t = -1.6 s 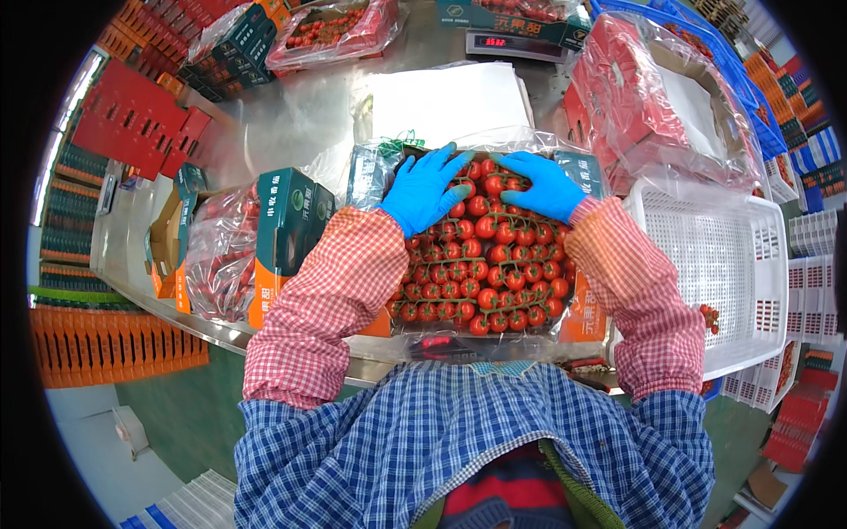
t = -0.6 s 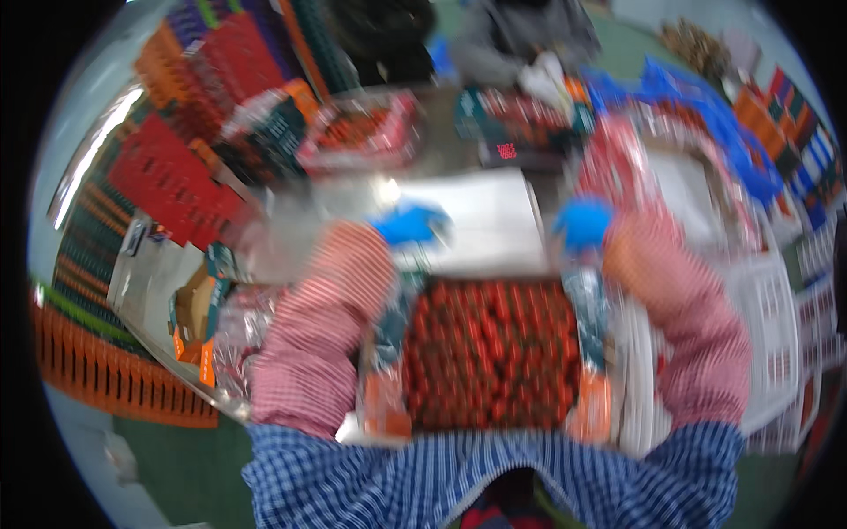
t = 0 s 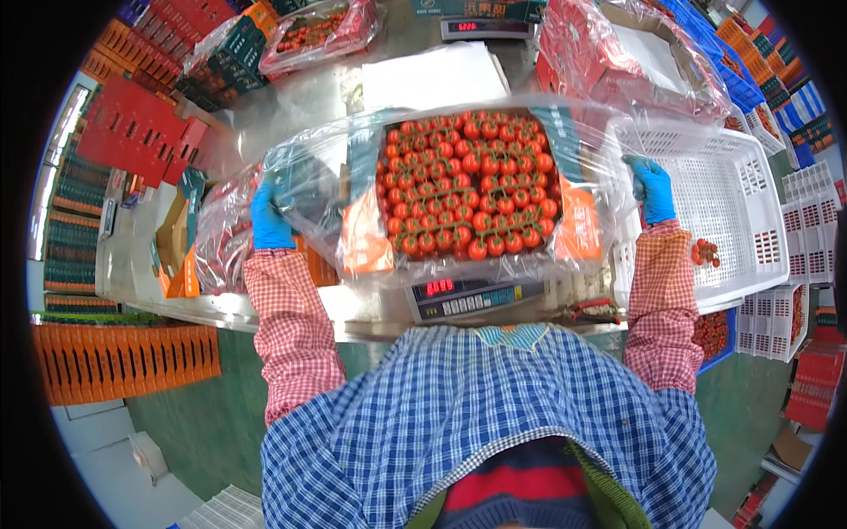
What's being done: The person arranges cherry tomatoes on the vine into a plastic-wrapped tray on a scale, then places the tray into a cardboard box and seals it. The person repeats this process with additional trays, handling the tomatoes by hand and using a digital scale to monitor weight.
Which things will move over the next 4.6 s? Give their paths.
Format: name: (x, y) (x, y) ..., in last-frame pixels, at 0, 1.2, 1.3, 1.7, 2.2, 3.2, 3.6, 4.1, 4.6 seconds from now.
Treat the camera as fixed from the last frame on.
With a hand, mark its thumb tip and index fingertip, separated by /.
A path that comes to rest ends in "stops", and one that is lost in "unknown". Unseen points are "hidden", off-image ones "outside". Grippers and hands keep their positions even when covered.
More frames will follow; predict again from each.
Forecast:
clear plastic liner bag: (463, 185) (433, 166) (438, 179) (467, 187) (462, 186) (424, 158) (418, 181) (404, 162) (457, 189)
left hand: (282, 182)/(287, 167) (495, 180)/(491, 143) (493, 182)/(491, 155) (520, 160)/(544, 134) (523, 191)/(543, 177) (558, 208)/(571, 187) (447, 204)/(403, 170) (382, 189)/(385, 160) (459, 195)/(413, 173)
right hand: (627, 165)/(619, 160) (481, 78)/(475, 62) (479, 130)/(475, 124) (575, 138)/(591, 123) (507, 198)/(546, 169) (605, 205)/(600, 189) (457, 160)/(450, 119) (352, 258)/(328, 252) (409, 180)/(403, 175)

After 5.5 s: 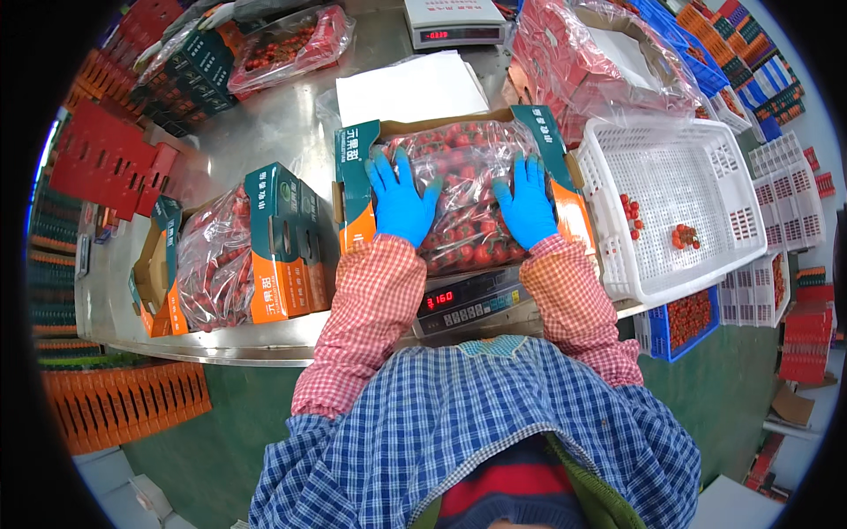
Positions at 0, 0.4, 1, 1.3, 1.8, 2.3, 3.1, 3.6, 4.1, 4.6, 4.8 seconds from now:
orange and teal box of cherry tomatoes: (461, 192) (461, 192) (382, 210) (248, 243) (223, 250) (233, 248) (271, 232) (220, 261) (214, 265) (208, 271) (208, 267)
clear plastic liner bag: (461, 192) (440, 223) (344, 229) (204, 262) (193, 263) (202, 260) (260, 232) (186, 278) stops
left hand: (435, 188)/(400, 154) (360, 215)/(325, 208) (227, 264)/(232, 262) (151, 279)/(156, 269) (140, 272)/(153, 263) (146, 272)/(153, 259) (162, 282)/(154, 277) (177, 344)/(150, 333) (233, 322)/(201, 312) (221, 323)/(199, 314) (221, 327)/(202, 320)
right hand: (499, 190)/(522, 161) (577, 186)/(580, 167) (531, 169)/(519, 147) (300, 206)/(309, 169) (257, 234)/(278, 201) (282, 214)/(301, 186) (282, 378)/(274, 368) (244, 348)/(221, 337) (264, 346)/(241, 340) (265, 350)/(245, 328) (277, 349)/(255, 329)

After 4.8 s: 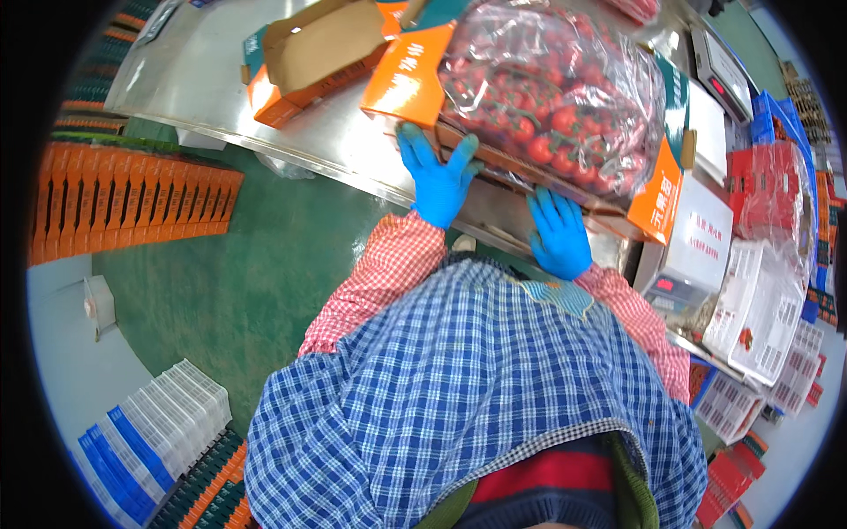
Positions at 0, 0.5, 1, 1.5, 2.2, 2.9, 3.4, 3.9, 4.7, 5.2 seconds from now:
clear plastic liner bag: (552, 95) (565, 82) stops
empty orange and teal cardboard box: (324, 53) (326, 40) hidden (774, 275) (703, 240) stops
clear plastic liner bag: hidden hidden hidden hidden (693, 362) (672, 337) (658, 355) (725, 409) (773, 290) (764, 317)
left hand: (472, 167)/(470, 145) (331, 85)/(320, 66) outside (735, 294)/(746, 294) (669, 372)/(676, 367) (666, 315)/(668, 309) (621, 387)/(619, 384) (727, 379)/(732, 374) outside (816, 172)/(806, 131)
right hand: (541, 234)/(533, 200) (562, 282)/(556, 258) (595, 289)/(589, 270) (640, 375)/(646, 361) (617, 390)/(624, 382) (633, 373)/(641, 367) (668, 324)/(669, 318) (710, 398)/(716, 391) (763, 339)/(766, 328) (723, 317)/(737, 294)

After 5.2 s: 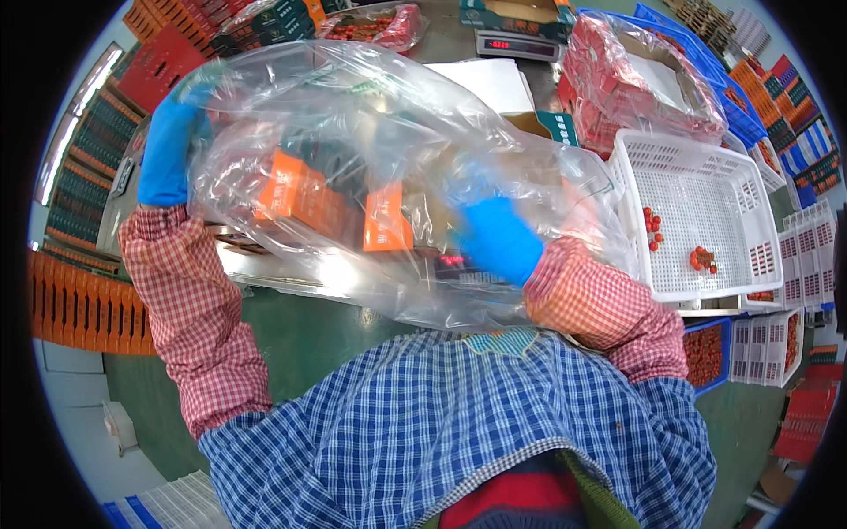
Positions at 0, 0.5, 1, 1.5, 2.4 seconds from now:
empty orange and teal cardboard box: (470, 185) (470, 185) (470, 185) (470, 185) (481, 239)
clear plastic liner bag: (397, 179) (453, 188) (460, 194) (483, 186) (491, 201)
left hand: (202, 98)/(214, 80) (217, 137)/(193, 87) (460, 163)/(441, 146) (412, 115)/(417, 92) (350, 191)/(341, 199)
right hand: (476, 235)/(461, 195) (540, 145)/(548, 121) (486, 166)/(499, 121) (549, 129)/(550, 113) (578, 152)/(573, 154)

